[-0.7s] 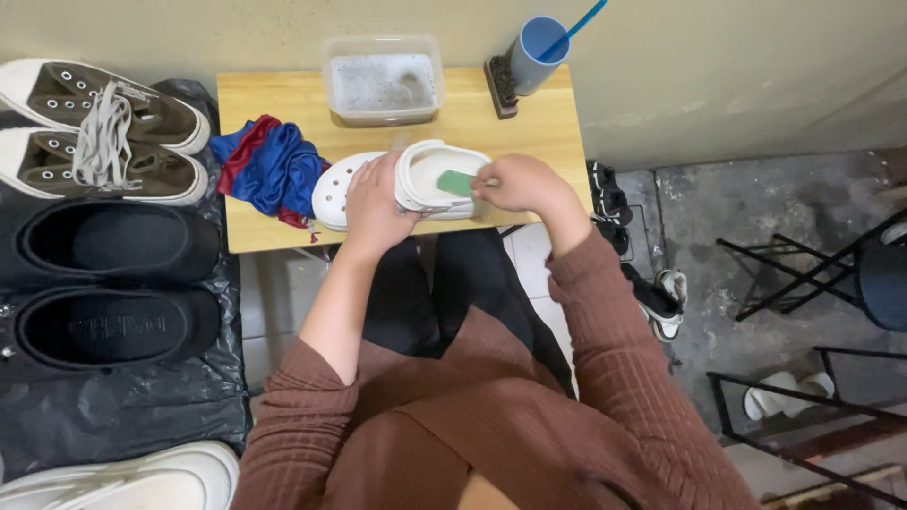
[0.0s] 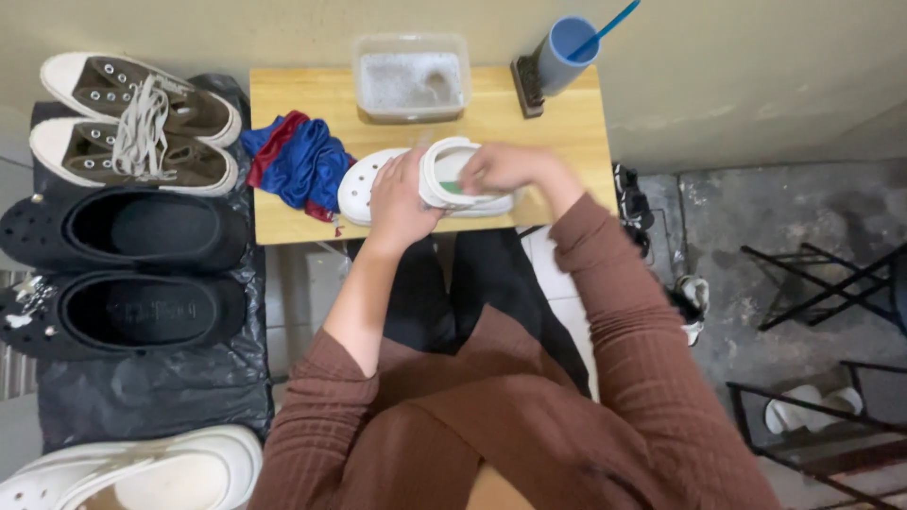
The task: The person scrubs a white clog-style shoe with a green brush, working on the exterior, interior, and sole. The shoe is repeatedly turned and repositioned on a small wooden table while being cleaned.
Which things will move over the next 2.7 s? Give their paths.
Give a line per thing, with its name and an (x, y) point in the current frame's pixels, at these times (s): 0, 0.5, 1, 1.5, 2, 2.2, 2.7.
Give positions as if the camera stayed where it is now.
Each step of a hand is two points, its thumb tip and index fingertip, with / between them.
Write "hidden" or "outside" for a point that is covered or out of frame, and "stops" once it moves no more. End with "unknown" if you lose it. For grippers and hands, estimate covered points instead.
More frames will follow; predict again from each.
green scrub brush: (455, 186) (473, 188) (470, 186) (473, 189) (483, 189) (449, 182) (458, 184)
left hand: (451, 209)/(427, 152) (457, 211)/(433, 148) (457, 209)/(431, 145) (448, 202)/(426, 142) (443, 199)/(425, 140) (437, 195)/(422, 139) (444, 201)/(426, 140)
right hand: (466, 189)/(459, 188) (488, 201)/(467, 186) (492, 197)/(482, 189) (475, 217)/(478, 212) (485, 220)/(487, 215) (447, 215)/(450, 208) (461, 216)/(464, 209)

